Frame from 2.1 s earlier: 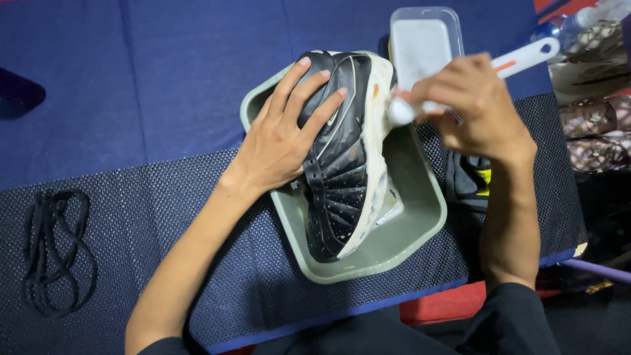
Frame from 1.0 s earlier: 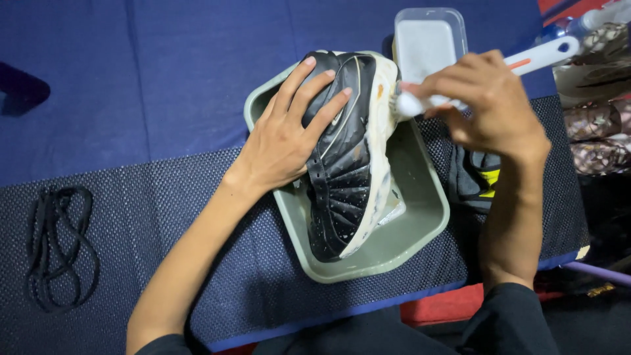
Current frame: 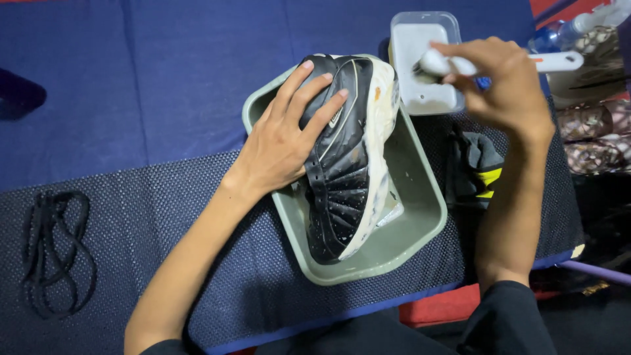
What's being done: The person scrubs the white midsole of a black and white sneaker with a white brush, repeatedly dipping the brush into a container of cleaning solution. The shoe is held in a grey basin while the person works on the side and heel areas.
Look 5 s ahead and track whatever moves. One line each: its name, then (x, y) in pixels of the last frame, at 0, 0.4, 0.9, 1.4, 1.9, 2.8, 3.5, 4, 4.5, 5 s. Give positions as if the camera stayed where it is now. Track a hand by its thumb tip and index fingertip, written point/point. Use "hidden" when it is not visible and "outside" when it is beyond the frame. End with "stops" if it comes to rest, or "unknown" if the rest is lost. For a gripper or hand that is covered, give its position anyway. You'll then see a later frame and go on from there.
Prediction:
black and white sneaker: (348, 156) (346, 155) (344, 156) (345, 159) (322, 179) (311, 194) stops
white scrub brush: (498, 64) (485, 82) (477, 164) (434, 173) (428, 182) stops
blue spray bottle: (554, 37) (554, 37) (554, 37) (554, 37) (554, 37) (539, 52) (425, 182) (476, 158) (532, 44) (516, 51)
grey plastic basin: (346, 172) (346, 172) (349, 173) (352, 175) (318, 196) (303, 218) stops
left hand: (318, 120)/(340, 91) (319, 130)/(295, 53) (301, 96)/(307, 56) (304, 81)/(329, 58) (293, 86)/(328, 77) (298, 101)/(331, 78) (297, 100)/(326, 81) (296, 99)/(325, 81) (293, 100)/(325, 80) (306, 99)/(323, 87)
right hand: (449, 76)/(437, 47) (485, 72)/(478, 62) (452, 160)/(462, 119) (424, 166)/(454, 124) (438, 165)/(452, 125) outside (452, 180)/(408, 157) (453, 176)/(463, 127) (533, 6)/(577, 11) (439, 164)/(472, 145)

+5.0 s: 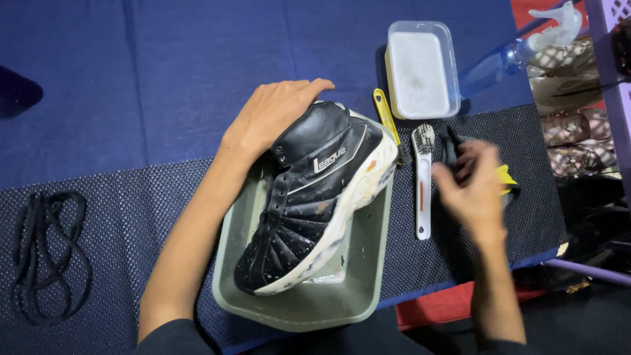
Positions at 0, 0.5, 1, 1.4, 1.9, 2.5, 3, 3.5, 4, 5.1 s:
white scrub brush: (423, 181) (449, 170) (477, 98) (545, 42) (539, 46) (455, 119) (446, 123) (440, 133) (443, 126) (426, 145)
left hand: (309, 103)/(324, 92) (298, 107)/(327, 86) (298, 107)/(327, 86) (298, 106)/(326, 86) (298, 105)/(327, 84) (290, 106)/(329, 75) (307, 103)/(329, 83) (306, 100)/(327, 80) (298, 103)/(329, 74) (297, 104)/(329, 75)
right hand: (434, 166)/(465, 148) (452, 180)/(449, 157) (455, 96)/(446, 84) (527, 68)/(560, 11) (524, 61)/(548, 26) (425, 132)/(405, 131) (399, 149)/(389, 151) (385, 174)/(369, 178) (388, 162)/(382, 172) (379, 184)/(352, 189)

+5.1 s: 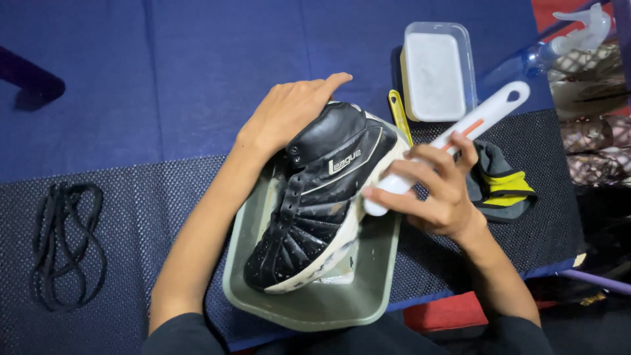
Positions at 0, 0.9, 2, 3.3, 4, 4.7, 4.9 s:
white scrub brush: (447, 148) (464, 135) (451, 135) (457, 135) (478, 161) (484, 178) (474, 193)
left hand: (313, 103)/(346, 75) (327, 97)/(354, 86) (356, 116)/(374, 111) (355, 115)/(366, 113) stops
right hand: (395, 187)/(367, 190) (421, 161)/(405, 159) (418, 137)/(413, 115) (427, 142)/(423, 126) (419, 184)/(407, 191) (416, 200)/(399, 207) (410, 210)/(386, 214)

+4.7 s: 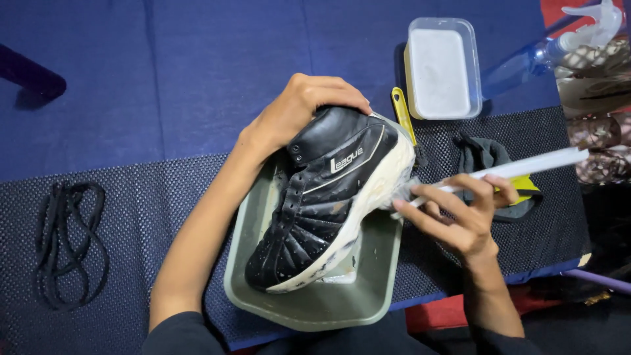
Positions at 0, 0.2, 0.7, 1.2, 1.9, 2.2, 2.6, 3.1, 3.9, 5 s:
white scrub brush: (489, 179) (478, 194) (487, 169) (476, 148) (472, 135) (470, 141) (461, 135) (468, 133) (465, 135) (478, 152)
right hand: (419, 201)/(401, 208) (413, 212)/(388, 216) (418, 202)/(408, 193) (431, 181)/(415, 173) (437, 161)/(423, 152) (428, 185)/(413, 173) (430, 151)/(424, 146) (424, 158)/(412, 151) (427, 141)/(425, 126) (425, 169)/(403, 164)

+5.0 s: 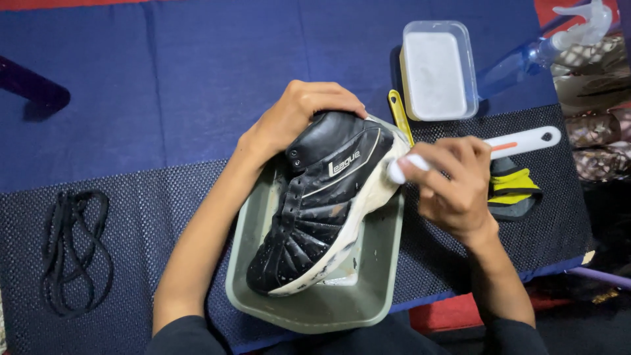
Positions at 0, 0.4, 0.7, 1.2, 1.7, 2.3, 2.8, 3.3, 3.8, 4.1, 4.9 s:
white scrub brush: (473, 153) (472, 149) (451, 177) (449, 168) (457, 169) (470, 186) (464, 203) (478, 186) (466, 171) (476, 143) (463, 149)
left hand: (350, 120)/(362, 117) (347, 119)/(360, 117) (348, 119)/(362, 117) (347, 118)/(362, 117) (338, 115)/(362, 120) (348, 118)/(363, 116) stops
right hand: (422, 171)/(401, 166) (418, 178)/(408, 166) (383, 209)/(377, 216) (382, 205)/(382, 215) (385, 210)/(390, 211) (395, 218)/(396, 228) (392, 225)/(381, 228) (410, 210)/(393, 216) (409, 199)/(400, 207) (438, 157)/(431, 154) (424, 168)/(413, 162)

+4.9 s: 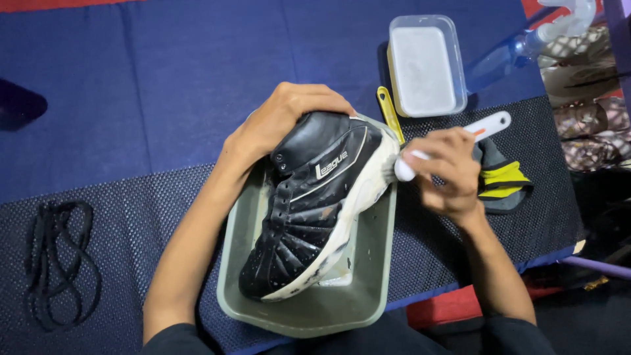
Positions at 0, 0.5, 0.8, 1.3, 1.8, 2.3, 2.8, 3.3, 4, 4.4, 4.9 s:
white scrub brush: (452, 145) (447, 115) (443, 123) (452, 141) (437, 172) (427, 185) (427, 180) (455, 193) (452, 193) (453, 161) (445, 164)
left hand: (333, 120)/(350, 116) (334, 123)/(352, 114) (334, 123)/(350, 114) (331, 121)/(348, 112) (333, 117)/(350, 111) (321, 115)/(351, 114) (320, 114)/(351, 116) (324, 115)/(349, 117) (328, 112)/(351, 114) (327, 112)/(352, 114) (334, 117)/(352, 110)
right hand: (413, 166)/(402, 160) (408, 134)/(402, 121) (414, 137)/(403, 123) (402, 173)/(386, 163) (381, 219)/(364, 211) (365, 223)/(355, 226) (380, 225)/(363, 221) (376, 222)/(361, 219) (387, 209)/(374, 217) (419, 184)/(417, 194) (406, 207)/(401, 189)

